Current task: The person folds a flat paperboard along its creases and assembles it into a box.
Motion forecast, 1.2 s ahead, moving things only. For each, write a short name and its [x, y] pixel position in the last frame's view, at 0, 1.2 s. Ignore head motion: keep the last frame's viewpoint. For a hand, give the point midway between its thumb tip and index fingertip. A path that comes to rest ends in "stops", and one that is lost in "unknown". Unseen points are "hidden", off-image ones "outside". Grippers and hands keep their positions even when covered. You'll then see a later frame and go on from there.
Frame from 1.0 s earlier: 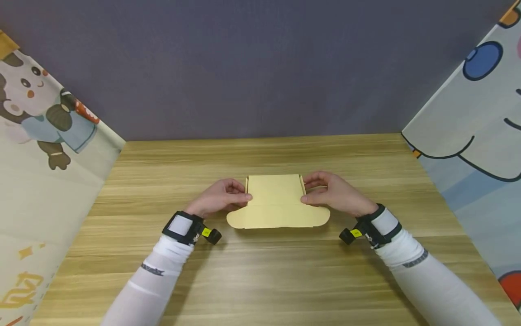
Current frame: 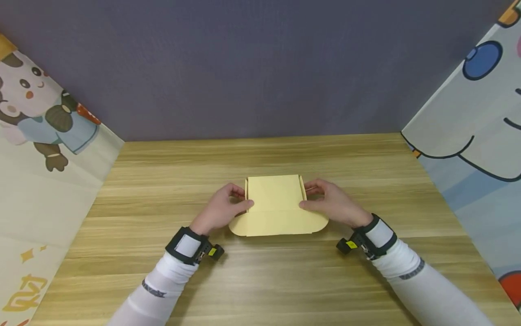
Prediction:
yellow cardboard box: [276, 203] [276, 182]
left hand: [250, 200] [247, 181]
right hand: [304, 196] [308, 177]

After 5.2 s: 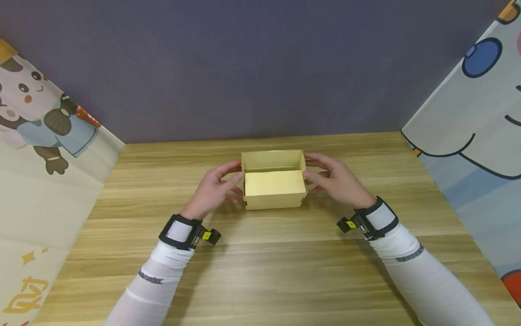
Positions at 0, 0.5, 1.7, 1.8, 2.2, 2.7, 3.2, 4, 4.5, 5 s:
left hand: [244, 168] [244, 172] [245, 162] [244, 163] [244, 174] [245, 184] stops
right hand: [305, 164] [305, 169] [305, 162] [305, 163] [307, 169] [306, 177] [305, 180] stops

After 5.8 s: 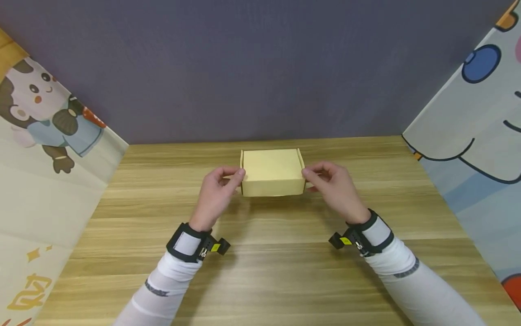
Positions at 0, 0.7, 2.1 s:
yellow cardboard box: [273, 173] [274, 183] [273, 192]
left hand: [245, 172] [249, 180] [250, 189]
right hand: [306, 172] [303, 175] [300, 186]

